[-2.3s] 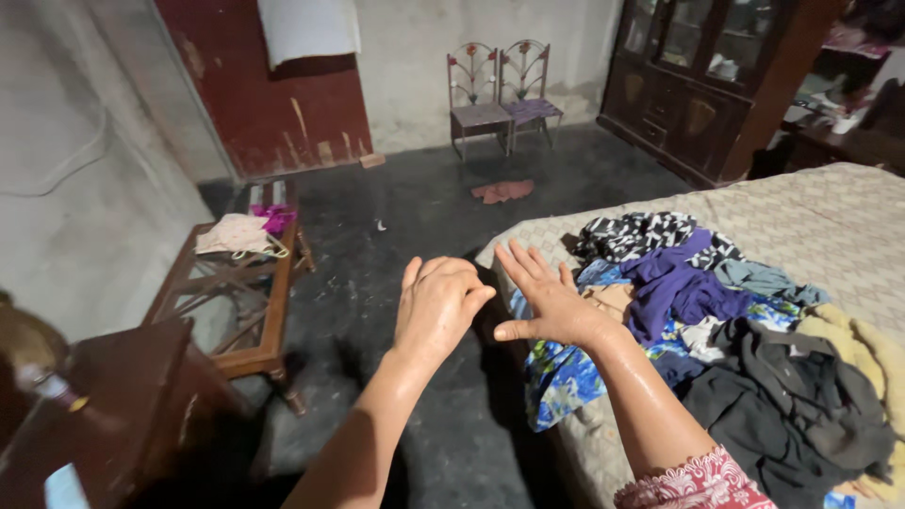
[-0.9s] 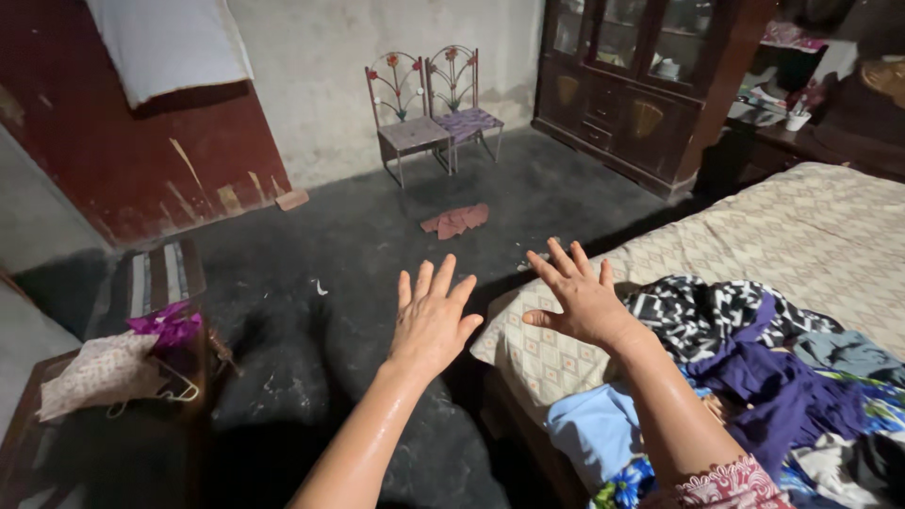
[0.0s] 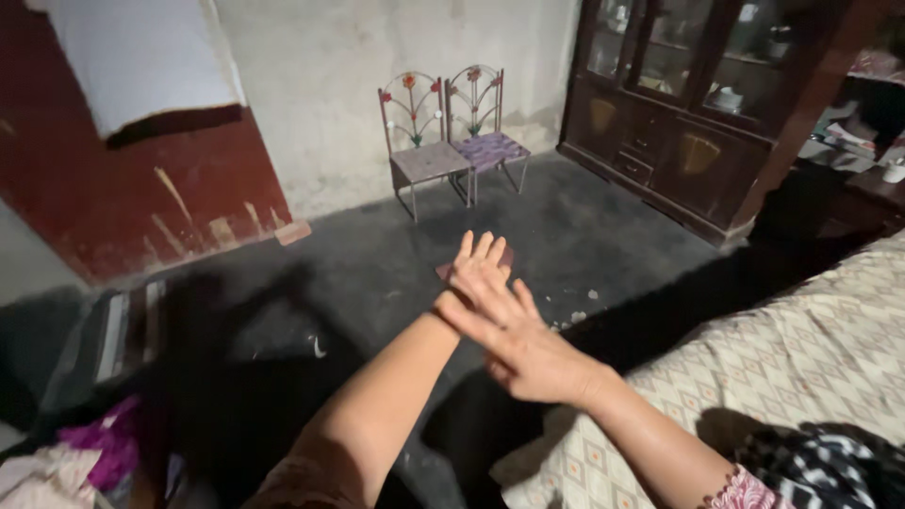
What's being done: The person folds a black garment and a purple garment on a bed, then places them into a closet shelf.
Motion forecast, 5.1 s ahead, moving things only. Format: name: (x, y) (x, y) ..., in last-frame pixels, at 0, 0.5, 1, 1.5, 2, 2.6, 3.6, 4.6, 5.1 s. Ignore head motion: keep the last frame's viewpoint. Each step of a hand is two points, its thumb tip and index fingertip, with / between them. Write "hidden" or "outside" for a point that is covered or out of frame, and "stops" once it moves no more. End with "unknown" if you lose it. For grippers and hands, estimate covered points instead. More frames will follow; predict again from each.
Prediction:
left hand: (502, 285)/(504, 264) (535, 215)/(535, 202) (567, 182)/(573, 173) (575, 181)/(592, 156) (605, 172)/(621, 146) (681, 180)/(707, 156) (889, 201)/outside outside outside
right hand: (503, 364)/(441, 305) (524, 244)/(484, 206) (593, 195)/(606, 178) (615, 195)/(628, 156) (667, 203)/(692, 163) (759, 236)/(807, 209) outside (891, 418)/outside outside

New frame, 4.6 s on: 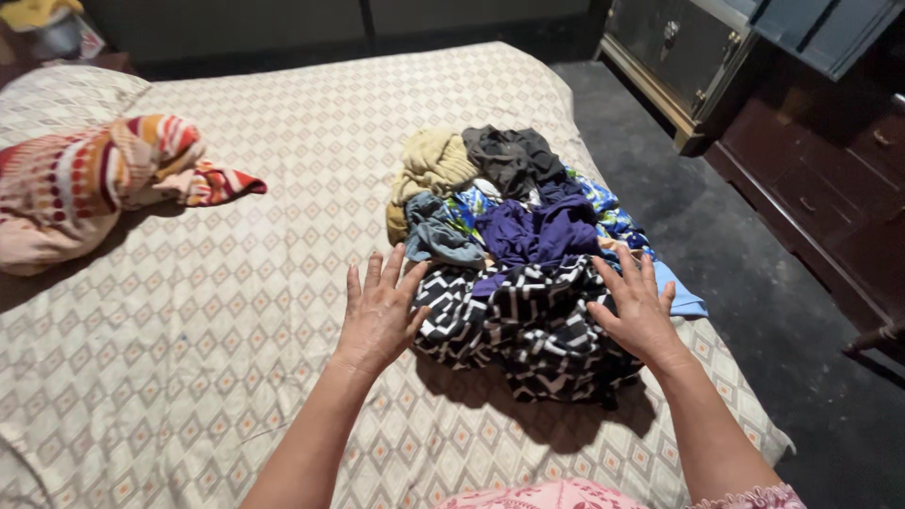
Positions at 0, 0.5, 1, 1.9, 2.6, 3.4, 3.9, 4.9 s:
purple trousers: (537, 233) (537, 233) (537, 233) (549, 211) (541, 193) (517, 184) (508, 169) (416, 208)
black and white patterned garment: (523, 332) (523, 332) (537, 307) stops
left hand: (427, 312)/(420, 264) (476, 283)/(470, 243) (501, 283)/(502, 254) (479, 264)/(477, 247) (476, 255)/(467, 232) (467, 213)/(475, 203) (449, 171)/(453, 148) (237, 167)/(236, 158)
right hand: (589, 309)/(595, 261) (579, 272)/(579, 234) (539, 320)/(536, 309) (516, 237)/(524, 226) (503, 224)/(501, 216) (495, 217)/(512, 177) (545, 156)/(539, 146) (662, 143)/(661, 132)

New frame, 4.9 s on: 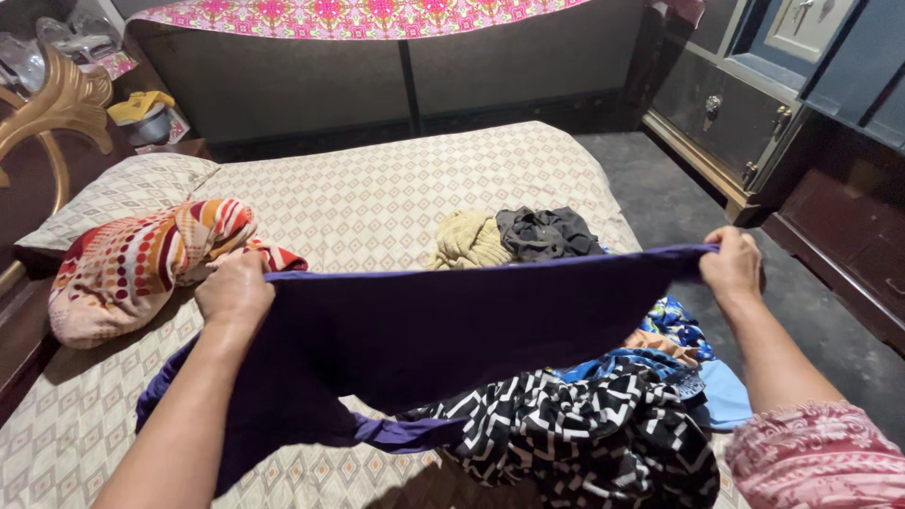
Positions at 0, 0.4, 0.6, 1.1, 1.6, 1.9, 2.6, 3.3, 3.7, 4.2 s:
purple trousers: (431, 332) (449, 390) (434, 391) (486, 393) (448, 369) (444, 358) (438, 311) (451, 351) (454, 349) (464, 368)
left hand: (262, 279)/(262, 269) (334, 302)/(331, 308) (388, 295)/(378, 292) (381, 273)/(385, 261) (429, 279)/(424, 276) (384, 281)/(383, 275) (257, 314)/(250, 302) (395, 280)/(415, 280) (364, 303)/(377, 306) (455, 343)/(454, 325)
right hand: (713, 251)/(710, 239) (610, 305)/(598, 293) (522, 314)/(509, 283) (476, 289)/(478, 295) (473, 288)/(481, 291) (481, 291)/(492, 286) (574, 223)/(579, 219) (446, 339)/(443, 324) (462, 335)/(468, 325) (466, 343)/(465, 330)

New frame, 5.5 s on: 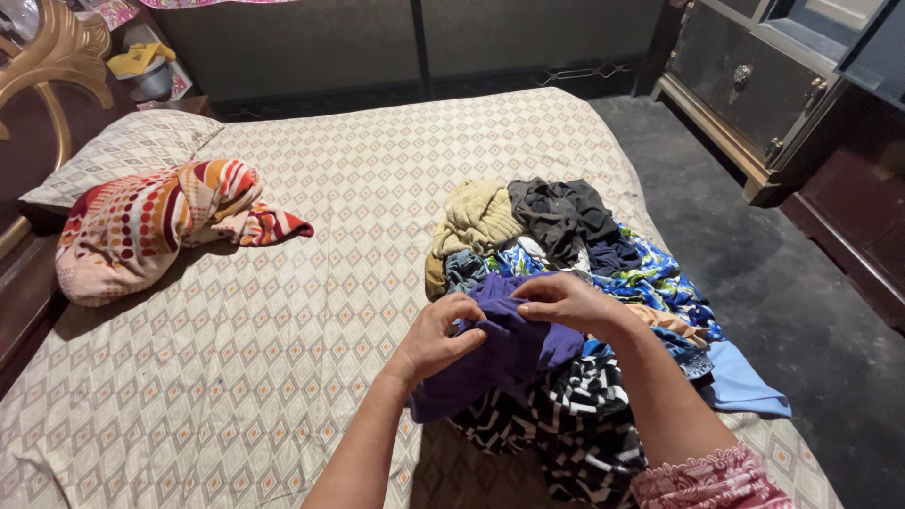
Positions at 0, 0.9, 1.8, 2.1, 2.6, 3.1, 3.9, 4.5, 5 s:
purple trousers: (498, 351) (504, 351) (499, 362) (497, 339) (488, 344) (493, 333) (501, 347) (500, 346) (507, 304)
left hand: (482, 336)/(477, 323) (491, 326)/(488, 318) (498, 329)/(499, 317) (467, 302)/(468, 293) (456, 298)/(458, 289) (460, 289)/(457, 281) (483, 293)/(494, 291) (479, 302)/(483, 278) (412, 274)/(426, 268)
right hand: (521, 310)/(514, 311) (519, 294)/(529, 288) (513, 308)/(488, 262) (535, 275)/(540, 246) (503, 307)/(496, 295) (539, 291)/(530, 273) (509, 292)/(509, 281) (500, 296)/(501, 277) (566, 241)/(570, 228)

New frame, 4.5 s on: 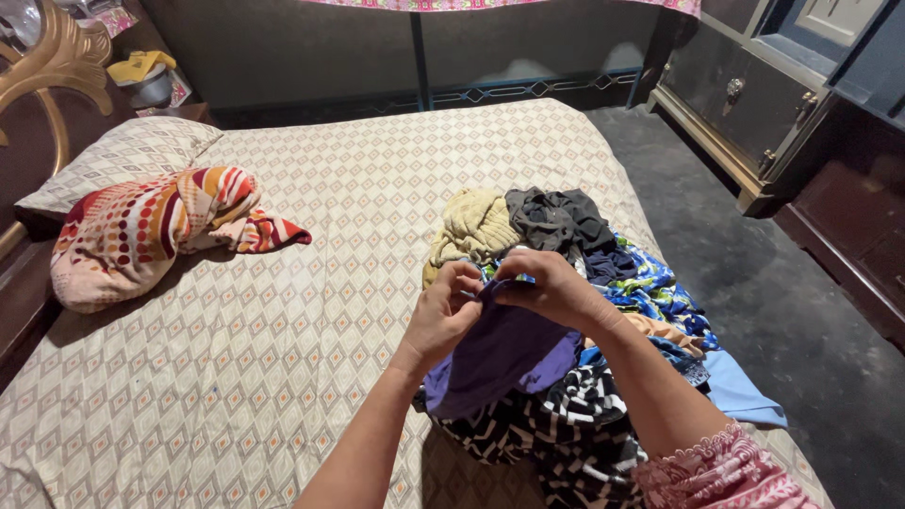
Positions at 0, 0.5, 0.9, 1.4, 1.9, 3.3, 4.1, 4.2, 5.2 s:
purple trousers: (498, 351) (504, 308) (519, 284) (474, 384) (433, 412) (260, 506) (149, 324) (139, 296) (204, 374)
left hand: (476, 306)/(481, 283) (410, 278)/(423, 272) (332, 282)/(345, 269) (250, 365)/(240, 367) (193, 401)/(201, 376) (42, 477)/(47, 468) outside outside (111, 497)/(117, 490)
right hand: (498, 300)/(498, 282) (563, 245)/(567, 232) (725, 190)/(751, 182) (724, 198)/(740, 198) (656, 232)/(669, 231) (590, 366)/(595, 364) (363, 282)/(365, 271) (351, 269)/(350, 257) (409, 425)/(400, 419)

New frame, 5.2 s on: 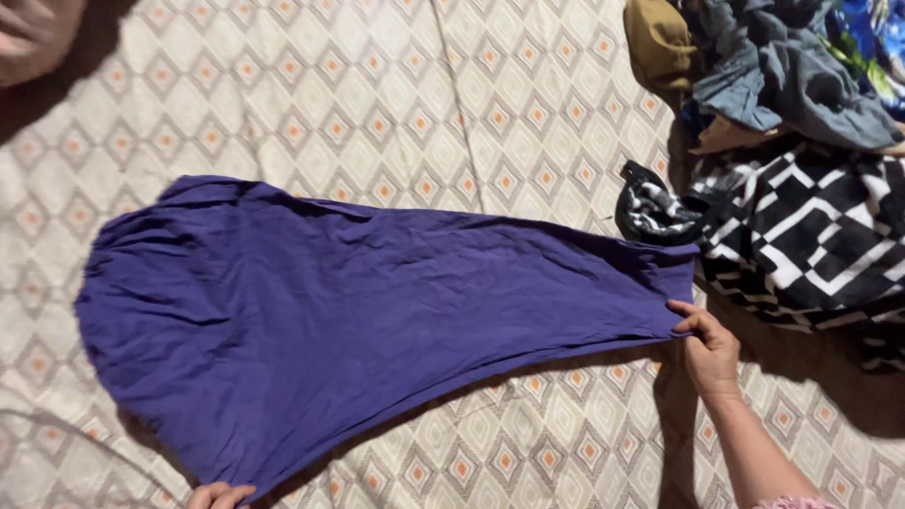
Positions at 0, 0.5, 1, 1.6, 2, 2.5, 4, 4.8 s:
purple trousers: (361, 311) (388, 303) (388, 303) (388, 303) (388, 303) (388, 303) (388, 303) (380, 297)
black and white patterned garment: (806, 240) (857, 252) (756, 222) (756, 222) (756, 222) (756, 222) (756, 222) hidden
left hand: (252, 484)/(255, 473) (416, 358)/(429, 339) (532, 323)/(535, 289) (278, 242)/(235, 208) (286, 246)/(242, 211) (288, 250)/(244, 217) (438, 323)/(408, 286) (152, 340)/(151, 337)
right hand: (692, 333)/(680, 327) (721, 260)/(720, 257) (570, 291)/(576, 254) (590, 271)/(610, 235) (592, 276)/(613, 242) (590, 281)/(611, 246) (556, 283)/(580, 246) (290, 443)/(289, 379)

